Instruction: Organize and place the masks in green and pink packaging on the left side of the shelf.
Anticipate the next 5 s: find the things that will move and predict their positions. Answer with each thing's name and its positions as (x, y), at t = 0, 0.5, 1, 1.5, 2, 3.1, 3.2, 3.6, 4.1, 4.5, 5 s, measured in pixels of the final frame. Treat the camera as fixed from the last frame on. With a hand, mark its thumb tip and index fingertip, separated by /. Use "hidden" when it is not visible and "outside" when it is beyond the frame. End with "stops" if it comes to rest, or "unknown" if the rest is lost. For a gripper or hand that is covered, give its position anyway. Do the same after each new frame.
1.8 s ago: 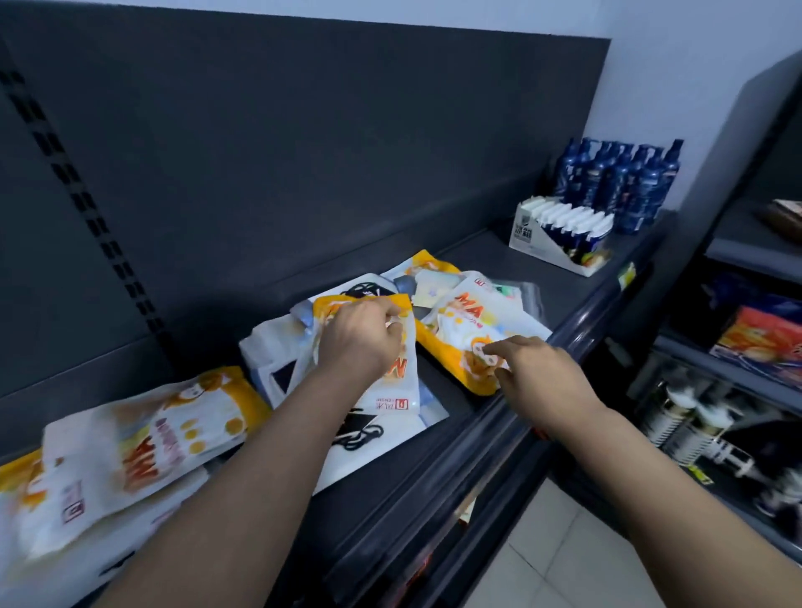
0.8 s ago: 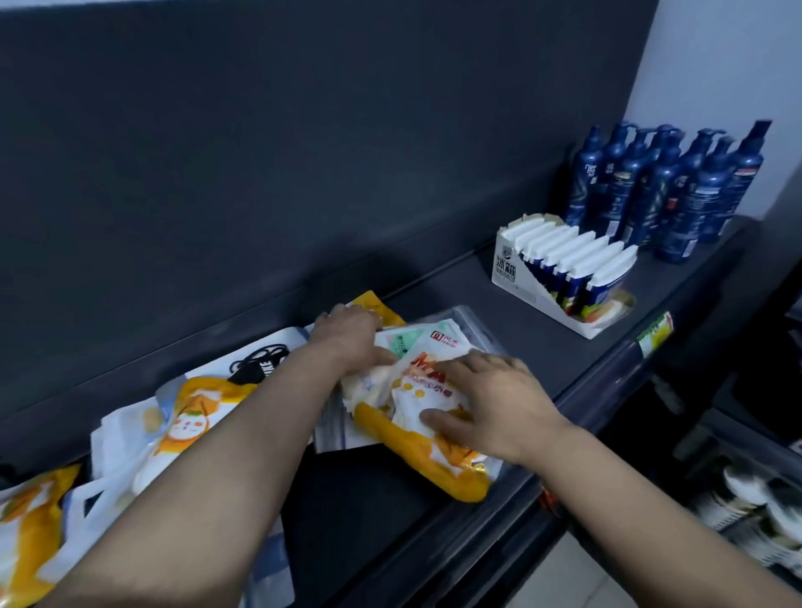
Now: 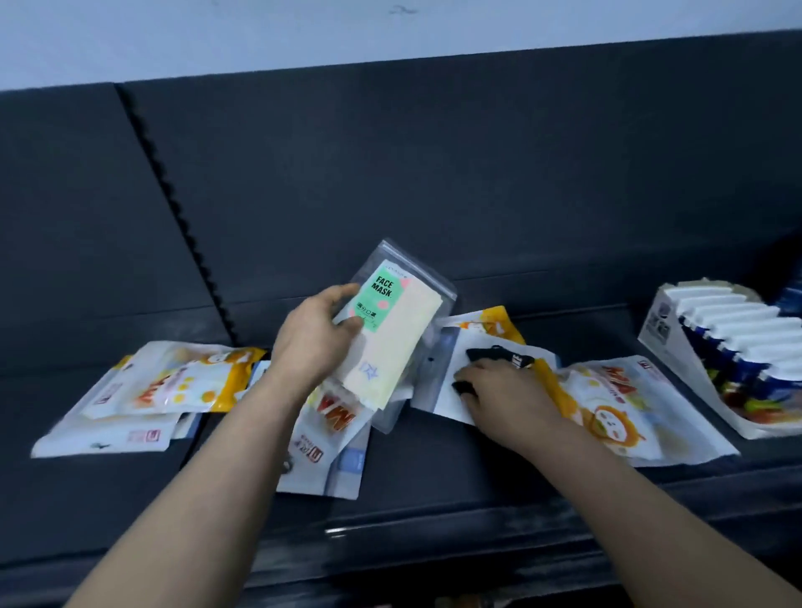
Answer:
clear face mask pack with green label: (388, 328) (220, 388) (202, 392) (133, 413) (128, 416) outside outside outside outside outside outside
black mask in white pouch: (338, 464) (338, 464) (338, 464) (287, 429) (300, 430) (181, 411) (145, 418) (3, 458) (27, 460) (7, 459) (6, 449)
black mask in white pouch: (482, 376) (491, 398) (491, 398) (491, 398) (491, 398) hidden hidden hidden hidden hidden hidden
yellow and white mask pouch: (320, 426) (331, 387) (417, 377) (399, 383) stops
left hand: (354, 316)/(355, 282) (171, 372)/(175, 337) (151, 373)/(160, 340) (79, 392)/(87, 357) (68, 399)/(75, 365) outside outside outside outside outside outside
right hand: (463, 386)/(453, 373) (298, 433)/(296, 394) (336, 404)/(339, 378) (250, 456)/(226, 429) (264, 426)/(265, 386) (190, 362)/(157, 335) (156, 371)/(111, 355) (1, 424)/outside outside/(16, 417) outside outside

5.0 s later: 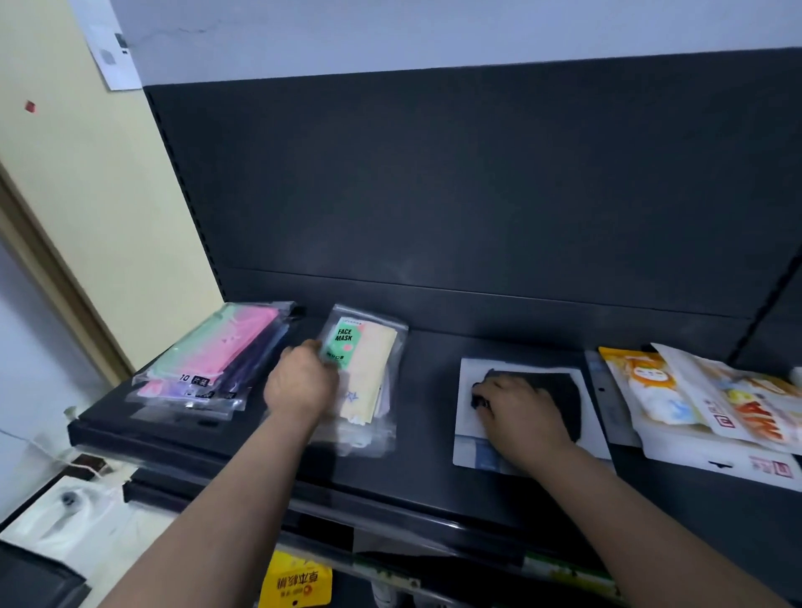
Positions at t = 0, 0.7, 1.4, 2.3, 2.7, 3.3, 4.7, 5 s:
clear face mask pack with green label: (360, 369) (333, 367) stops
black mask in white pouch: (606, 401) hidden hidden (664, 409) (710, 444) (703, 444) (576, 389) (510, 395)
yellow and white mask pouch: (739, 401) (739, 401) (729, 404) outside outside stops
yellow and white mask pouch: (683, 420) (683, 420) (683, 420) outside outside stops
left hand: (329, 360)/(323, 344) (401, 350)/(410, 325) (713, 383)/(697, 358) (730, 414)/(706, 405) (748, 445)/(722, 425) (736, 429)/(665, 395) (585, 362)/(567, 342) (509, 372)/(473, 342)
right hand: (482, 397)/(472, 389) (549, 402)/(538, 381) outside outside outside outside/(784, 427) (683, 432)/(660, 377) (569, 435)/(552, 389)

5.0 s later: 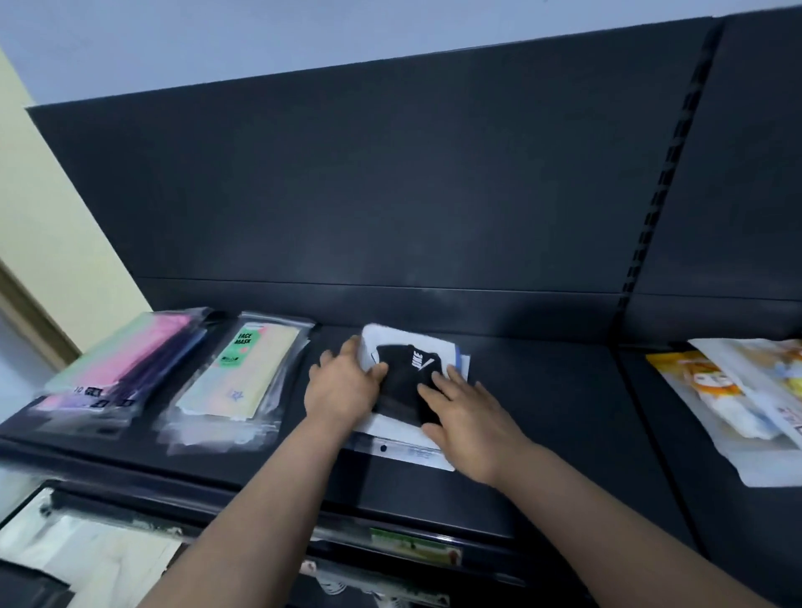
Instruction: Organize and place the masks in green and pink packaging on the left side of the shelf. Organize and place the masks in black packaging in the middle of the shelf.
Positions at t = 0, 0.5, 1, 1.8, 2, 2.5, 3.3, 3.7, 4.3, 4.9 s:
black mask in white pouch: (403, 382) (415, 394) (419, 383) stops
left hand: (383, 361)/(356, 335) (407, 368)/(419, 358) (760, 393)/(761, 378) outside outside (793, 274)/(798, 238) outside outside outside outside
right hand: (425, 417)/(419, 375) (463, 413)/(455, 382) outside outside outside outside outside outside outside outside

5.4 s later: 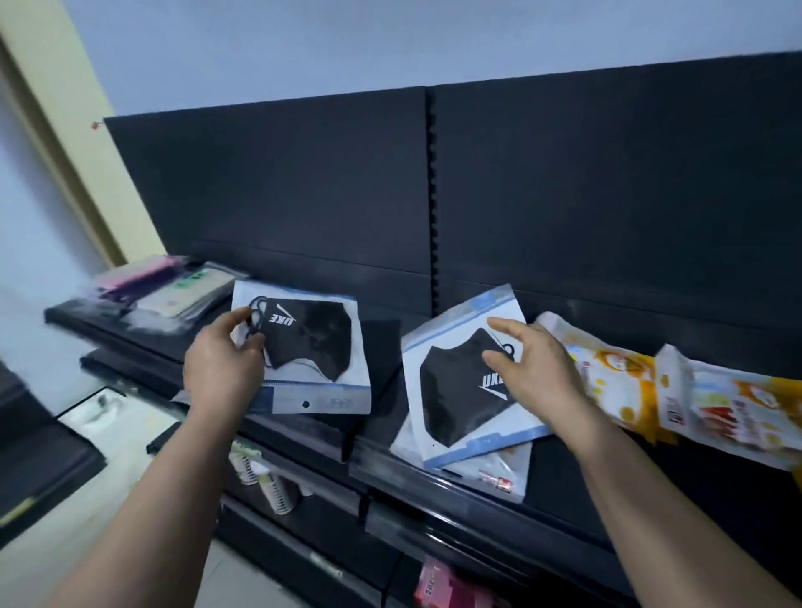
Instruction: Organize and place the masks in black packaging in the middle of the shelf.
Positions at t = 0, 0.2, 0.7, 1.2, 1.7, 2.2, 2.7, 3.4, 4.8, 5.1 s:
black mask in white pouch: (305, 346) (213, 366) (176, 342) (251, 305) (259, 348) hidden hidden hidden hidden hidden
black mask in white pouch: (472, 377) (389, 345) (294, 339) (321, 308) (282, 311) (270, 323) stops
yellow and white mask pouch: (482, 470) (482, 470) (482, 470) (482, 470) (482, 470) (482, 470) (482, 470) (471, 422) (461, 370) (421, 315)
yellow and white mask pouch: (487, 339) (487, 339) (487, 339) (487, 339) (487, 339) (487, 339) (487, 339) (487, 339) hidden (499, 357)
left hand: (257, 333)/(250, 306) (174, 352)/(171, 328) (166, 325)/(170, 311) (244, 298)/(249, 284) (225, 288)/(238, 279) (217, 284)/(234, 276) (279, 297)/(297, 284) (459, 377)/(483, 358) (452, 332)/(443, 317) (406, 274)/(388, 284)
right hand: (487, 347)/(488, 315) (410, 322)/(418, 291) (310, 321)/(328, 303) (334, 291)/(345, 273) (288, 301)/(306, 282) (280, 311)/(297, 304) (328, 349)/(346, 336) (534, 459)/(553, 429) (539, 334)/(535, 313) (490, 346)/(495, 331)

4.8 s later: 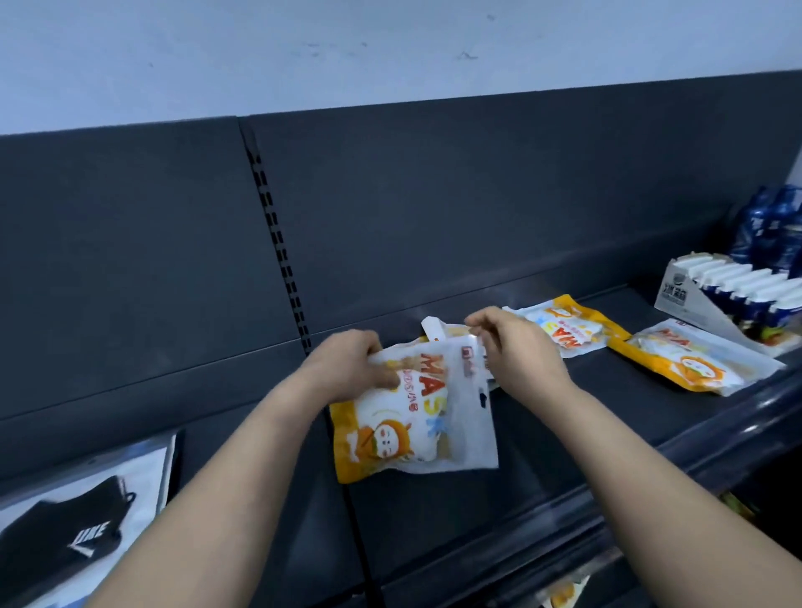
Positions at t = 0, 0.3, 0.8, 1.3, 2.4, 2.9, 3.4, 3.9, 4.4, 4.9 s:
yellow and white mask pouch: (414, 411) (326, 383) (373, 401) (313, 414) (312, 410) (377, 401) (386, 404) stops
yellow and white mask pouch: hidden (407, 381) (466, 375) (495, 371) (495, 371) (484, 377) (492, 391) (488, 360) (489, 375) hidden
yellow and white mask pouch: (347, 398) (347, 398) (347, 398) (409, 404) (381, 421) hidden hidden hidden hidden hidden
yellow and white mask pouch: (445, 331) (445, 331) (445, 331) (445, 331) (445, 331) (445, 331) (578, 330) (564, 332) (539, 332) (498, 352)
yellow and white mask pouch: hidden hidden hidden hidden hidden hidden hidden (563, 368) (563, 368) (560, 341)
left hand: (400, 376)/(378, 367) (298, 344)/(276, 368) (339, 372)/(324, 393) (273, 393)/(259, 414) (265, 384)/(258, 401) (384, 424)/(384, 397) (460, 372)/(450, 360) (481, 392)/(483, 352) (525, 337)/(514, 341) (516, 371)/(487, 347)
right hand: (486, 333)/(468, 318) (430, 371)/(419, 355) (475, 388)/(474, 364) (419, 401)/(416, 381) (398, 400)/(382, 386) (524, 384)/(486, 351) (533, 347)/(520, 325) (594, 358)/(570, 330) (572, 329)/(548, 331) (571, 372)/(546, 341)

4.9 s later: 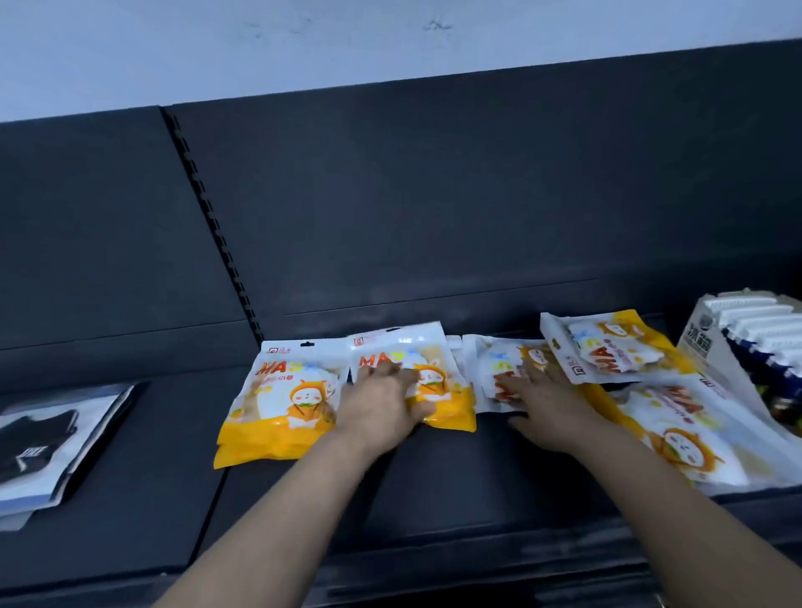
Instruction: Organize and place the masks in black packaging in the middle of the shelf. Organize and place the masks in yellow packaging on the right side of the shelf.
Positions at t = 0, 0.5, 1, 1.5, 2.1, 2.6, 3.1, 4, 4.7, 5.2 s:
yellow and white mask pouch: (689, 432) (689, 432) (689, 432) (618, 429) (609, 423) (623, 374) (415, 362) (405, 368) (396, 370) (396, 370)
yellow and white mask pouch: (411, 374) (407, 372) (394, 377) (394, 377) (394, 377) (394, 377) hidden hidden hidden hidden
yellow and white mask pouch: (511, 372) (511, 335) (497, 357) (517, 348) (511, 373) (491, 354) (260, 369) (296, 384) (287, 393) (287, 393)
yellow and white mask pouch: (612, 347) (612, 347) (612, 347) (612, 347) (612, 347) (612, 347) (612, 347) (612, 347) (603, 349) (583, 372)
left hand: (430, 397)/(417, 364) (418, 402)/(417, 369) (499, 346)/(487, 356) (468, 317)/(467, 296) (459, 337)/(469, 310) (429, 327)/(438, 298) (193, 361)/(192, 329) (244, 367)/(256, 338) (464, 334)/(496, 307) (558, 373)/(564, 362)
right hand: (510, 411)/(498, 369) (538, 362)/(530, 343) (542, 357)/(531, 348) (603, 427)/(586, 400) (609, 424)/(633, 386) (624, 378)/(664, 338) (407, 367)/(428, 325) (370, 365)/(366, 346) (589, 367)/(589, 352) (614, 374)/(590, 352)

